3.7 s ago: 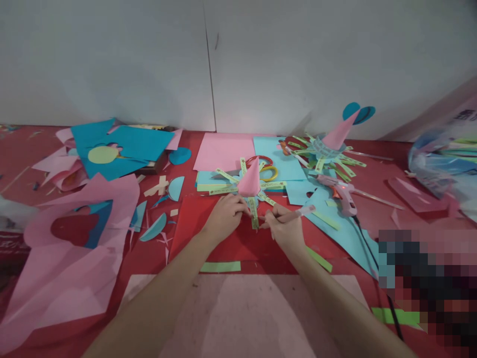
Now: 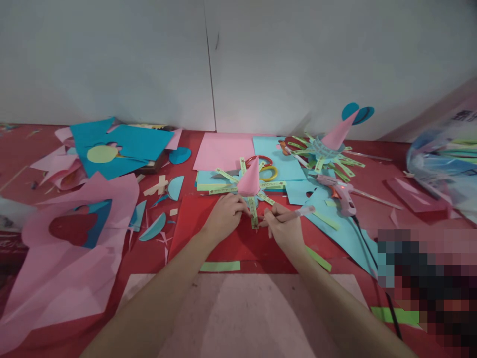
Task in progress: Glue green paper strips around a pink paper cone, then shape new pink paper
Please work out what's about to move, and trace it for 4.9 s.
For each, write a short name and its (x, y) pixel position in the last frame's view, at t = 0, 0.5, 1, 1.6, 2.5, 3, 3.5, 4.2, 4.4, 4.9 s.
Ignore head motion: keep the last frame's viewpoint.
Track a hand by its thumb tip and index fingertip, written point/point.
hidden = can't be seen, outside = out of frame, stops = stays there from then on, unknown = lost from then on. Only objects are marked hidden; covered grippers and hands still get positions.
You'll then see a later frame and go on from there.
pink pen: (288, 216) (288, 215) (289, 215) (294, 214) (289, 214) (289, 215) (311, 210) (337, 206) (334, 204) (335, 200)
left hand: (238, 209)/(250, 218) (238, 209)/(250, 218) (238, 209)/(250, 218) (237, 210)/(250, 218) (237, 209)/(252, 217) (238, 208)/(252, 216) (237, 209)/(253, 218) (237, 184)/(241, 175) (245, 161)/(248, 158) (260, 158)/(256, 164)
right hand: (266, 212)/(275, 223) (265, 211)/(275, 223) (267, 211)/(276, 223) (272, 205)/(278, 220) (265, 211)/(276, 222) (265, 210)/(276, 222) (294, 195)/(296, 210) (315, 190)/(315, 202) (318, 189)/(318, 202) (315, 186)/(316, 200)

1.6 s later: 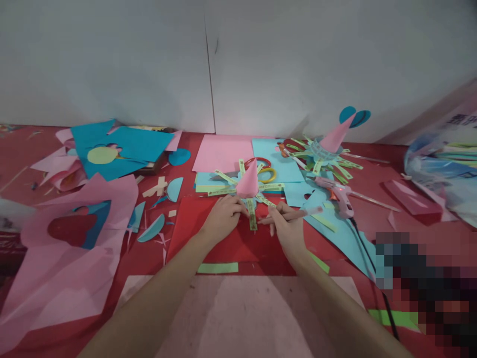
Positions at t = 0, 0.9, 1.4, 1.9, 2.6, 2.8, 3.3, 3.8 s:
pink paper cone with green strips: (248, 184) (249, 183) (248, 184) (248, 184) (252, 185) (253, 184) (253, 184) (244, 174)
pink pen: (291, 216) (287, 216) (286, 217) (309, 212) (334, 208) (331, 206) (332, 202) (337, 203)
left hand: (235, 211)/(248, 219) (235, 210)/(250, 218) (236, 210)/(250, 218) (236, 211)/(251, 220) (235, 186)/(239, 177) (242, 164)/(245, 160) (258, 161)/(254, 166) (242, 150)/(254, 146)
right hand: (270, 206)/(276, 221) (263, 212)/(273, 224) (263, 212)/(273, 224) (291, 197)/(294, 212) (313, 192)/(313, 204) (315, 191)/(315, 204) (313, 188)/(313, 202) (328, 184)/(321, 193)

